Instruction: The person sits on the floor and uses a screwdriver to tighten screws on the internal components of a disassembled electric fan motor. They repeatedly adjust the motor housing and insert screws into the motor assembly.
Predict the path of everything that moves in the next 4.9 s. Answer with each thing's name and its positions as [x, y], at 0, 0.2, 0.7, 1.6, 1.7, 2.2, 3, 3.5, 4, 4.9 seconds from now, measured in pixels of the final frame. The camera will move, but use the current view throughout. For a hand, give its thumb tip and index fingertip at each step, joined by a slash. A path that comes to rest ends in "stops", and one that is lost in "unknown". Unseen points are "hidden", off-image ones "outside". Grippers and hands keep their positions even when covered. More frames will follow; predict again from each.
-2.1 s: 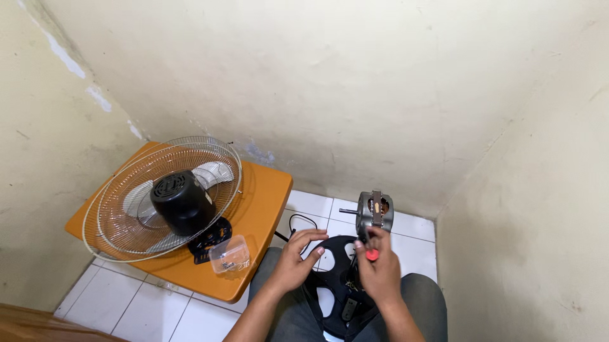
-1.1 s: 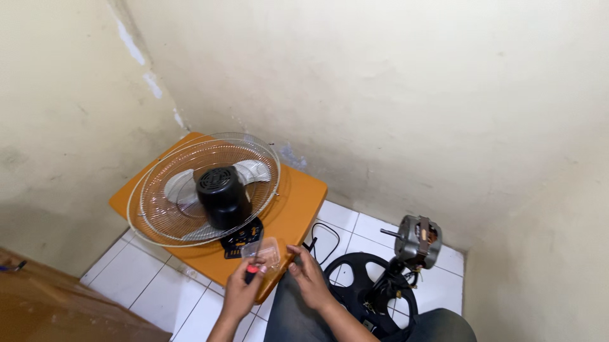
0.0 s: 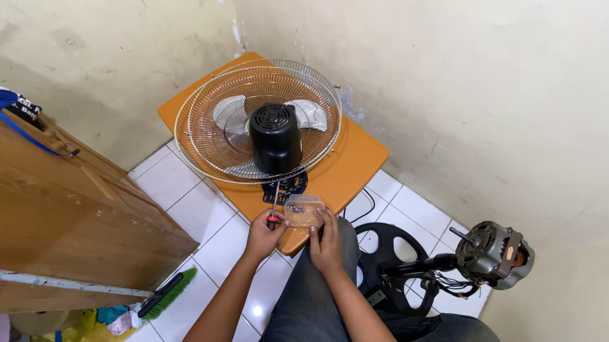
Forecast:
right hand: [313, 226]/[318, 210] [306, 225]/[312, 207] [303, 226]/[310, 211] [293, 227]/[298, 206] [294, 227]/[299, 208] [296, 224]/[303, 213] [303, 214]/[304, 211] [314, 215]/[311, 211] [303, 218]/[300, 214] [308, 212]/[307, 209]

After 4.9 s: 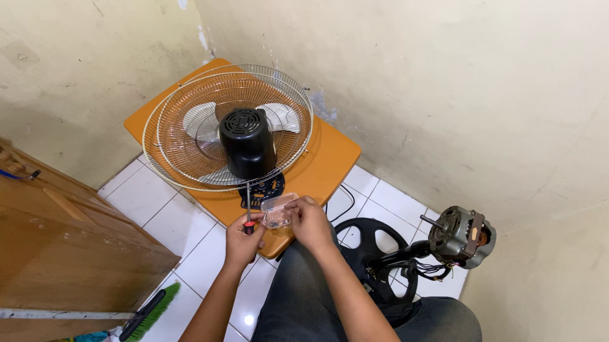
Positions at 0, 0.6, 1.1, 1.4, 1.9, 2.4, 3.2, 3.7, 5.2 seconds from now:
red-and-black screwdriver: [249, 220] [251, 224] [251, 223] [250, 222] [250, 217] [250, 226] [405, 236] [411, 225] [410, 226]
clear plastic container: [279, 210] [278, 214] [277, 214] [276, 214] [277, 211] [283, 212] [289, 229] stops
fan motor on black stand: [462, 237] [462, 237] [462, 237] [462, 237] [462, 237] [462, 237] [453, 243] [432, 233] [432, 231]
small metal screw: hidden hidden hidden hidden hidden [302, 222] [482, 211] [464, 205] [470, 205]
left hand: [266, 222]/[265, 216] [268, 226]/[267, 222] [266, 224]/[266, 221] [266, 224]/[266, 220] [266, 219]/[264, 216] [266, 229]/[266, 226] [417, 241]/[418, 236] [421, 228]/[423, 223] [423, 226]/[423, 222]
right hand: [289, 214]/[288, 212] [289, 225]/[287, 223] [286, 222]/[284, 221] [286, 224]/[283, 221] [286, 221]/[284, 216] [299, 222]/[302, 219] [486, 207]/[484, 205] [464, 202]/[460, 200] [467, 202]/[463, 202]

